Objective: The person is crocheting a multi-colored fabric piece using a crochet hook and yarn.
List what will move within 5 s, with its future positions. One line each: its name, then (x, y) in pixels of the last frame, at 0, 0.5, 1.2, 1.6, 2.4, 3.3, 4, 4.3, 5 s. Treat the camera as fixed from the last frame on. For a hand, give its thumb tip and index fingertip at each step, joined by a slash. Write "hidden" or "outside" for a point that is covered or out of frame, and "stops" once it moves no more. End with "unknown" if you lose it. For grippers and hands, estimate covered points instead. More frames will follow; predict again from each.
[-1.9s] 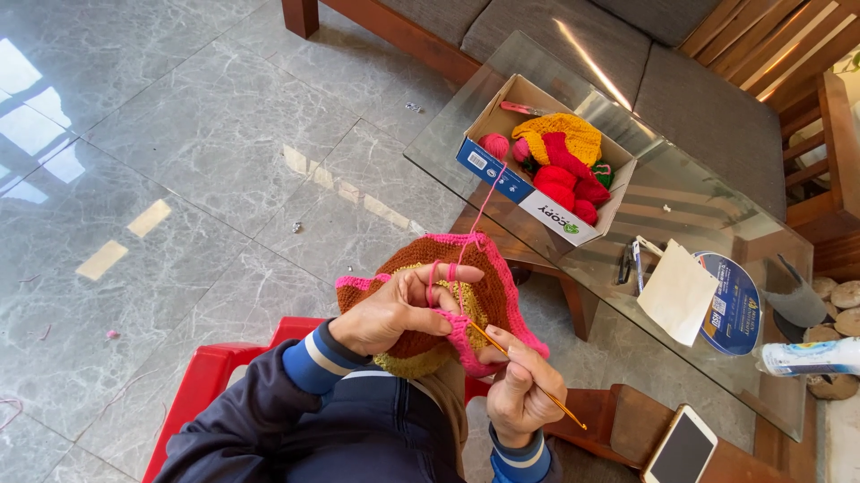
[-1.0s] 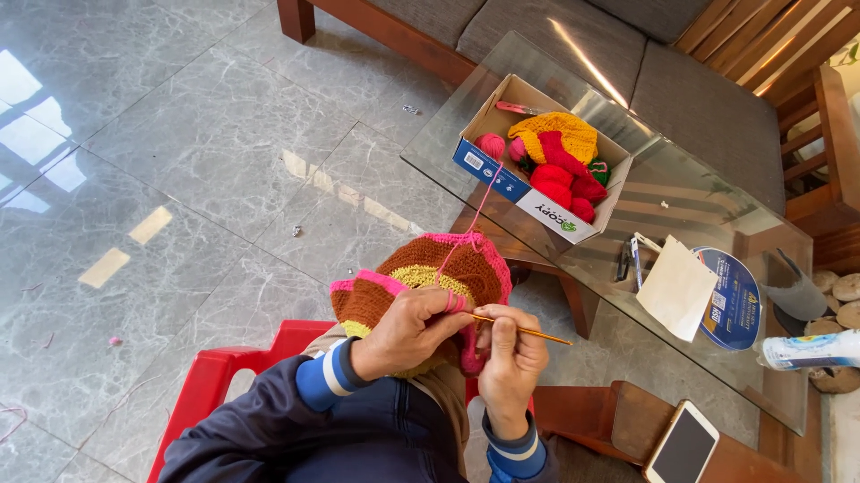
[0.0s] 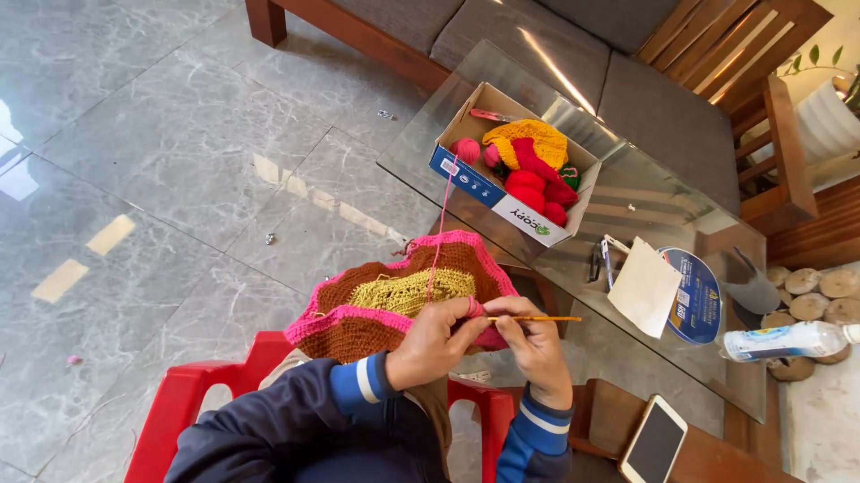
orange crochet hook: (529, 318) (522, 310) (510, 339) (520, 313) (515, 347) (477, 332) (515, 333) (484, 337) (484, 342)
pink, brown and yellow crochet piece: (403, 298) (427, 307) (416, 301) (411, 304) (420, 304) stops
left hand: (484, 318)/(484, 328) (433, 304)/(412, 310) (453, 318)/(440, 238) (445, 321)/(447, 253) (443, 319)/(443, 244) (458, 314)/(429, 245) (443, 318)/(453, 270) (458, 324)/(447, 255) (466, 322)/(447, 248)
right hand: (496, 317)/(484, 304) (488, 308)/(480, 307) (487, 317)/(487, 305) (505, 311)/(491, 308) (487, 329)/(480, 319) (457, 316)/(457, 301) (504, 323)/(491, 324) (469, 319)/(468, 307) (473, 327)/(474, 316)

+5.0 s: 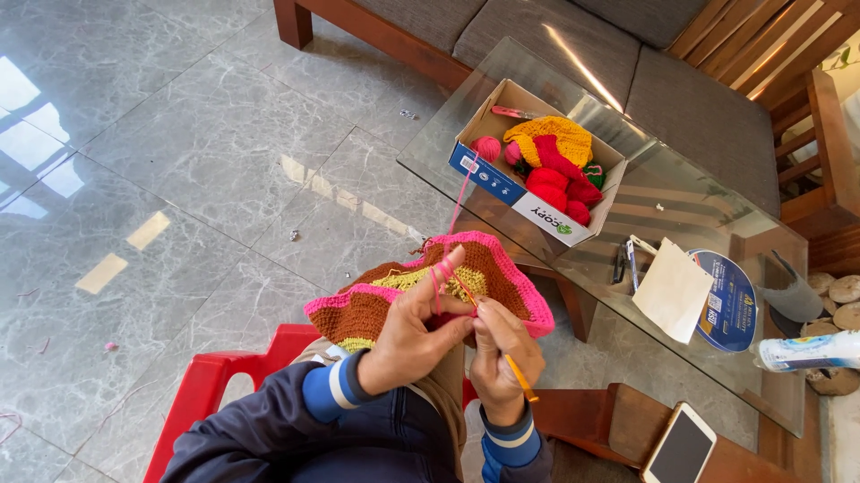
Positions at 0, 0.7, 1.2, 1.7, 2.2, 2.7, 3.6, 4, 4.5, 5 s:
orange crochet hook: (496, 339) (524, 355) (532, 336) (530, 319) (521, 323) (509, 346) (475, 356) (524, 348) (516, 318) (526, 324)
left hand: (477, 318)/(459, 244) (447, 312)/(464, 278) (449, 320)/(463, 293) (448, 305)/(436, 307) (447, 347)/(470, 266) (460, 330)/(466, 268) (454, 309)/(456, 265) (447, 306)/(455, 288) (456, 326)/(457, 308) (434, 316)/(466, 259)
right hand: (484, 324)/(486, 312) (509, 343)/(507, 331) (522, 331)/(508, 328) (526, 315)/(510, 319) (516, 320)/(499, 322) (496, 333)/(499, 314) (456, 321)/(461, 315) (503, 337)/(489, 322) (501, 311)/(493, 308) (516, 321)/(506, 317)

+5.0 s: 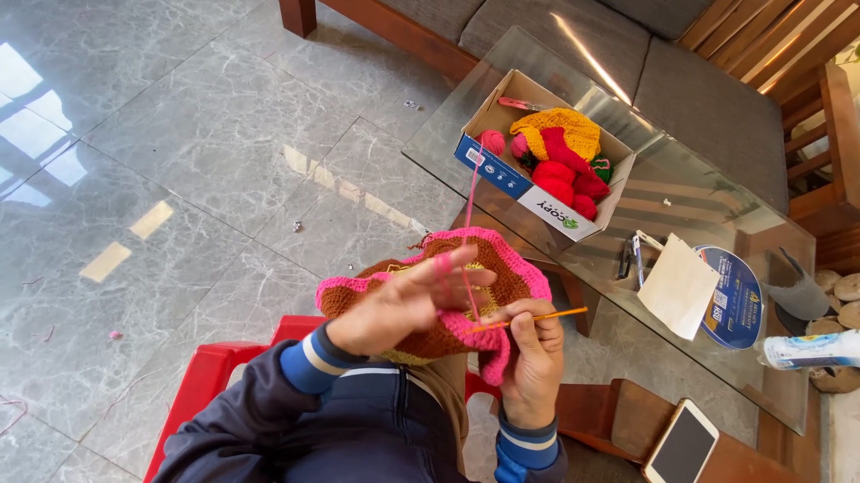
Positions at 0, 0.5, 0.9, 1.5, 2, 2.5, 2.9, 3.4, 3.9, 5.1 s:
orange crochet hook: (529, 319) (489, 347) (534, 346) (494, 345) (528, 355) (525, 361) (534, 359) (526, 359) (522, 358) (537, 346)
left hand: (438, 310)/(471, 253) (475, 323)/(457, 235) (454, 317)/(471, 265) (477, 320)/(472, 248) (465, 317)/(481, 263) (470, 326)/(480, 268) (461, 320)/(474, 267) (466, 315)/(471, 255) (466, 308)/(473, 263) (452, 332)/(481, 295)
right hand: (520, 316)/(510, 312) (473, 330)/(475, 323) (522, 337)/(516, 326) (482, 328)/(483, 320) (512, 339)/(512, 325) (507, 344)/(511, 332) (517, 345)/(516, 331) (506, 341)/(508, 330) (512, 348)/(515, 330) (521, 339)/(506, 330)

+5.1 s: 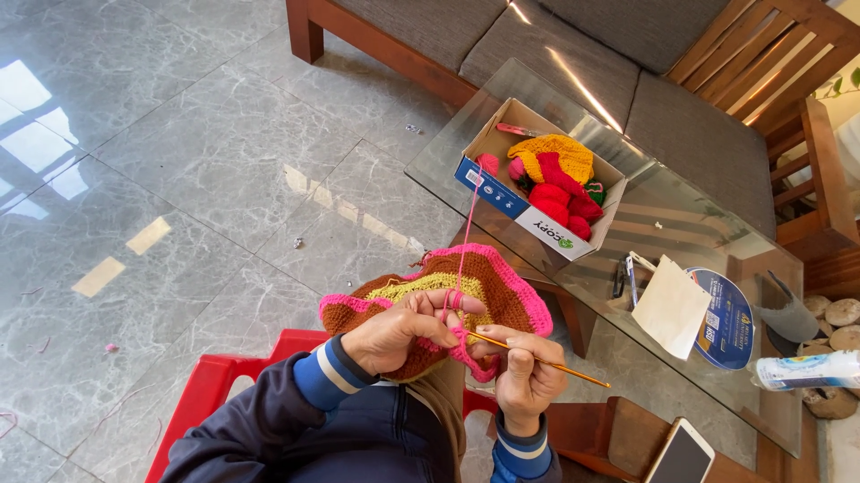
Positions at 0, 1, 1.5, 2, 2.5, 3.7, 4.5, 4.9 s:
orange crochet hook: (536, 357) (498, 287) (521, 321) (523, 321) (526, 320) (483, 349) (514, 322) (527, 335)
left hand: (454, 343)/(482, 308) (443, 286)/(442, 294) (469, 316)/(476, 323) (432, 310)/(410, 319) (468, 341)/(463, 249) (453, 313)/(450, 262) (462, 328)/(463, 300) (434, 302)/(412, 319)
right hand: (521, 350)/(507, 342) (446, 364)/(457, 312) (493, 317)/(478, 310) (499, 316)/(492, 323) (499, 313)/(494, 312) (465, 335)/(463, 327) (497, 315)/(490, 312) (522, 332)/(507, 333)

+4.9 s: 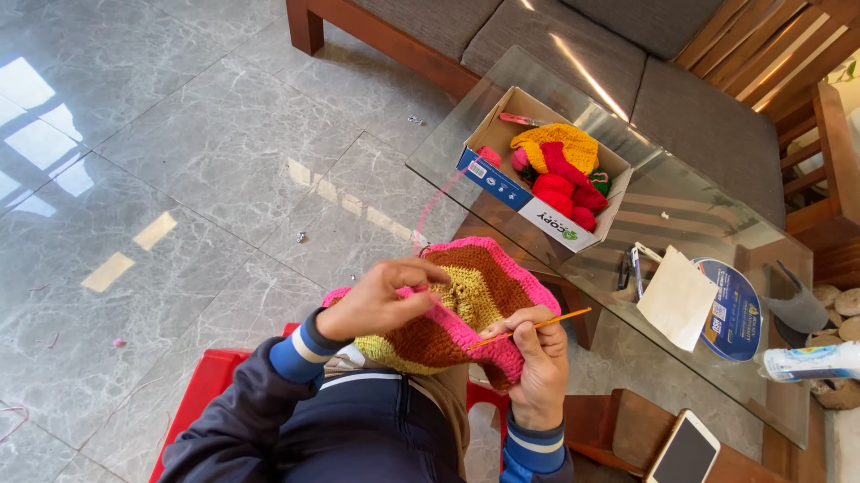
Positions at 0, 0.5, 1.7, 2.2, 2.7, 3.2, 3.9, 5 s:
orange crochet hook: (529, 327) (502, 344) (538, 355) (526, 333) (542, 322) (540, 344) (534, 365) (533, 326)
left hand: (435, 295)/(413, 312) (484, 324)/(466, 252) (456, 321)/(466, 289) (483, 330)/(481, 269) (439, 296)/(427, 319) (473, 338)/(486, 272) (461, 339)/(489, 284) (463, 325)/(482, 301)
right hand: (524, 325)/(509, 325) (487, 325)/(491, 309) (524, 344)/(519, 335) (509, 322)/(505, 314) (540, 319)/(527, 316) (521, 336)/(515, 326) (509, 353)/(503, 343) (531, 322)/(513, 325)

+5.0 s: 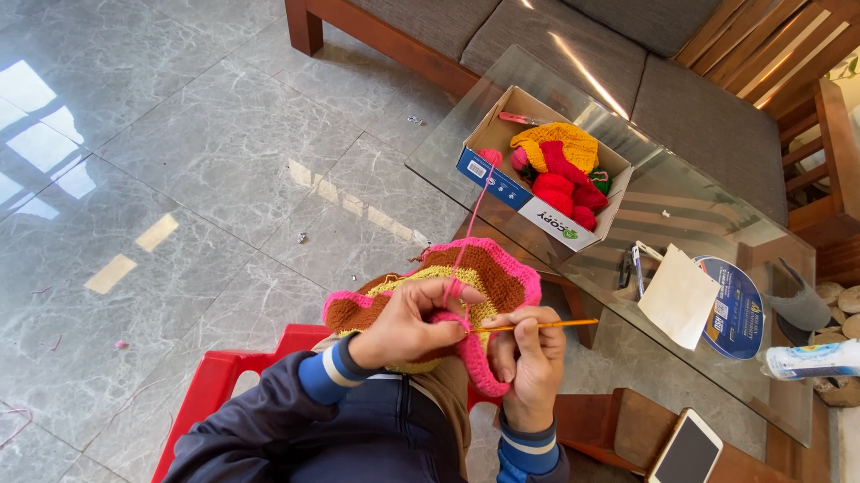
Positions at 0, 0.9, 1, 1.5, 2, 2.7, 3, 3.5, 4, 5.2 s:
orange crochet hook: (532, 326) (482, 254) (480, 252) (523, 308) (534, 314) (563, 328) (527, 338) (544, 324) (531, 351) (528, 338)
small pink yarn ball with working strand: (490, 158) (490, 158) (490, 158) (490, 158) (490, 158) (497, 136) (497, 137) (498, 151) stops
left hand: (462, 325)/(482, 301) (434, 278)/(437, 288) (430, 275)/(433, 287) (476, 308)/(478, 320) (442, 306)/(424, 316) (492, 334)/(477, 234) (478, 315)/(466, 240) (465, 322)/(475, 256) (464, 314)/(472, 262) (481, 323)/(470, 238)
right hand: (530, 321)/(512, 324) (445, 351)/(458, 296) (483, 311)/(480, 303) (489, 304)/(484, 307) (507, 310)/(494, 312) (528, 313)/(521, 307) (507, 313)/(509, 300) (514, 317)/(499, 311) (503, 327)/(497, 316) (501, 324)/(505, 313)

